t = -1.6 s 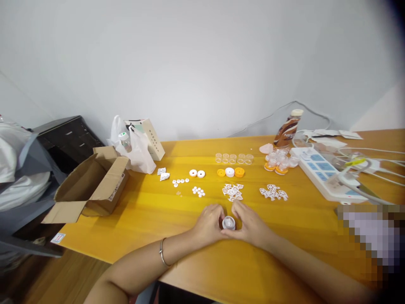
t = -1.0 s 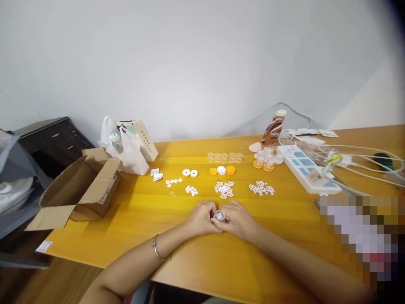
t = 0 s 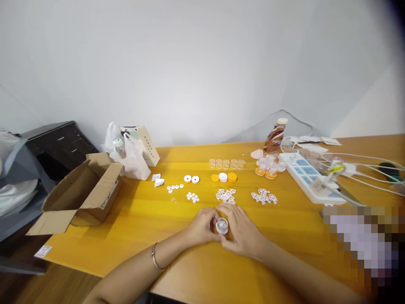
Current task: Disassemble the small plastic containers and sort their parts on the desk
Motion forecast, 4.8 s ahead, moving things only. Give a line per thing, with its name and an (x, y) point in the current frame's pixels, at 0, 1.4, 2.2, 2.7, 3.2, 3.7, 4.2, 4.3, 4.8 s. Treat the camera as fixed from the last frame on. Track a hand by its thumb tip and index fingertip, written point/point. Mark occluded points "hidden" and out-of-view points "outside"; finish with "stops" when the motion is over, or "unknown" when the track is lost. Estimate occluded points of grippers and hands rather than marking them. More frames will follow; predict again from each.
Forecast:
clear plastic cap: (222, 225) (223, 226) (222, 226) (222, 228) (222, 229) (228, 214) (225, 219) (225, 218) (204, 164)
left hand: (224, 236)/(218, 224) (223, 238)/(217, 225) (224, 237)/(218, 226) (225, 239)/(218, 227) (224, 240)/(218, 228) (227, 247)/(227, 222) (231, 230)/(233, 214) (230, 225)/(232, 211) (204, 166)/(205, 159)
right hand: (222, 231)/(217, 213) (222, 233)/(222, 226) (221, 231)/(222, 222) (222, 235)/(219, 223) (225, 230)/(221, 228) (228, 216)/(226, 210) (225, 224)/(227, 213) (225, 223)/(228, 209) (226, 237)/(225, 229)

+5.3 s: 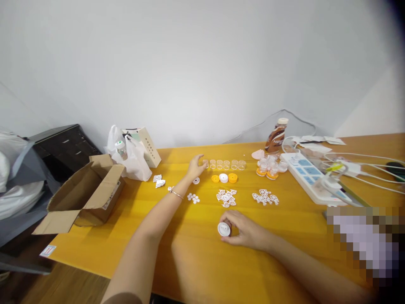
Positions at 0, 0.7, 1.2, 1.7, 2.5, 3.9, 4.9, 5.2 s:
small white plastic frame plate: (223, 228) (222, 227) (221, 225) (211, 207) (220, 216) (223, 217) (219, 213) (217, 216)
left hand: (207, 164)/(206, 156) (224, 232)/(227, 225) (220, 222)/(224, 223) (215, 210)/(216, 203) (224, 225)/(217, 212) (218, 223)/(225, 215) (220, 218)/(220, 211) (218, 220)/(217, 212)
right hand: (225, 238)/(224, 229) (221, 238)/(225, 231) (220, 236)/(223, 233) (224, 245)/(217, 228) (222, 219)/(220, 215) (223, 216)/(221, 217) (223, 217)/(223, 214) (224, 211)/(228, 216)

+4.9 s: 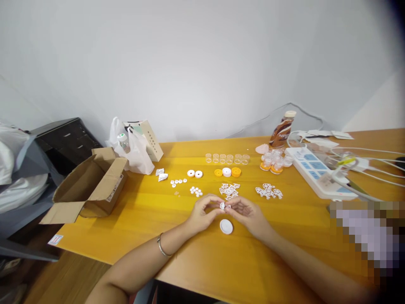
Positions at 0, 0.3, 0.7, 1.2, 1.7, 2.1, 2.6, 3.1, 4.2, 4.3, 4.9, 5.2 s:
small white plastic frame plate: hidden (228, 208) (235, 192) (232, 193) hidden hidden hidden hidden hidden hidden hidden hidden
small white plastic frame plate: (223, 205) (221, 209) (213, 196) (214, 197) (224, 209) (225, 209) (225, 211) (224, 211) (224, 207) (224, 207) (224, 207) (226, 204)
left hand: (224, 210)/(224, 204) (222, 212)/(221, 205) (214, 200)/(218, 191) (216, 202)/(219, 190) (224, 209)/(222, 201) (224, 206)/(223, 207) (226, 205)/(225, 209) (224, 204)/(225, 208) (220, 202)/(220, 205) (220, 202)/(220, 205) (219, 200)/(220, 203) (225, 208)/(224, 200)
right hand: (227, 209)/(227, 206) (228, 204)/(232, 209) (237, 192)/(237, 193) (233, 193)/(233, 193) (227, 210)/(222, 207) (224, 214)/(223, 210) (225, 212)/(224, 211) (227, 210)/(224, 209) (222, 212)/(221, 207) (222, 211)/(221, 207) (223, 209)/(226, 208) (225, 207)/(227, 207)

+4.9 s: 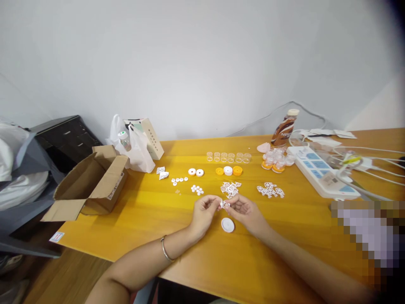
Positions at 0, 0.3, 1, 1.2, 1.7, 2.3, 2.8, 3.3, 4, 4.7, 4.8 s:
small white plastic frame plate: (226, 205) (228, 203) (227, 207) (228, 207) (228, 208) (228, 194) hidden hidden hidden hidden hidden
small white plastic mechanism piece: (221, 203) (224, 203) (224, 206) (224, 205) (221, 202) (218, 198) (220, 197) (230, 198) (266, 192) hidden hidden
left hand: (221, 198)/(222, 202) (227, 207)/(225, 198) (227, 208)/(228, 207) (225, 210)/(227, 209) (221, 207)/(222, 205) (218, 198)/(218, 197) (220, 198)/(219, 198) (223, 201)/(220, 200) (231, 237)/(232, 220) (235, 228)/(233, 216) (236, 228)/(233, 216)
right hand: (225, 208)/(228, 206) (227, 206)/(229, 205) (232, 210)/(234, 214) (230, 209)/(232, 212) (231, 209)/(233, 212) (229, 193)/(229, 195) (230, 194)/(228, 195) (236, 201)/(233, 196) (267, 189)/(270, 191) (232, 225)/(232, 218) (233, 224)/(233, 218)

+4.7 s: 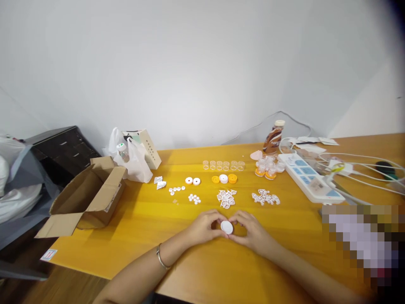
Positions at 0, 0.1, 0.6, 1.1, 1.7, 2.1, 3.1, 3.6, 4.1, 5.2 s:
round white plastic cover: (227, 227) (227, 226) (213, 178) (216, 177) stops
small white plastic gear: hidden hidden (228, 231) (228, 231) (229, 229) (227, 230) (225, 228) (207, 212) (193, 199) hidden
left hand: (232, 237)/(230, 225) (232, 237)/(230, 224) (213, 182)/(213, 175) (217, 181)/(217, 172) (226, 228)/(229, 226) (227, 227)/(230, 226) (226, 229)/(225, 228) (225, 227)/(223, 227) (191, 200)/(192, 202) (231, 229)/(230, 226)

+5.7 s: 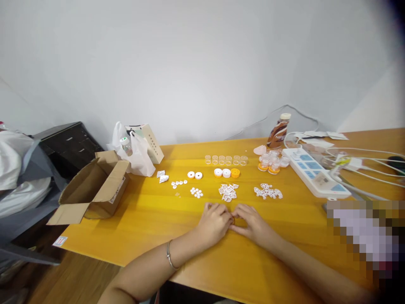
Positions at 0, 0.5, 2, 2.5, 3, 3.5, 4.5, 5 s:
small white plastic gear: hidden hidden hidden hidden hidden hidden (198, 191) (178, 189)
left hand: (232, 219)/(231, 220) (233, 220)/(230, 219) (228, 224)/(227, 217) (227, 218)/(225, 216) (225, 219)/(225, 220) (225, 219)/(225, 219) (196, 196)/(197, 196) (176, 194)/(176, 196)
right hand: (230, 224)/(233, 222) (232, 224)/(233, 222) (230, 223)/(228, 218) (230, 224)/(227, 216) (230, 224)/(227, 218) (230, 223)/(228, 218) stops

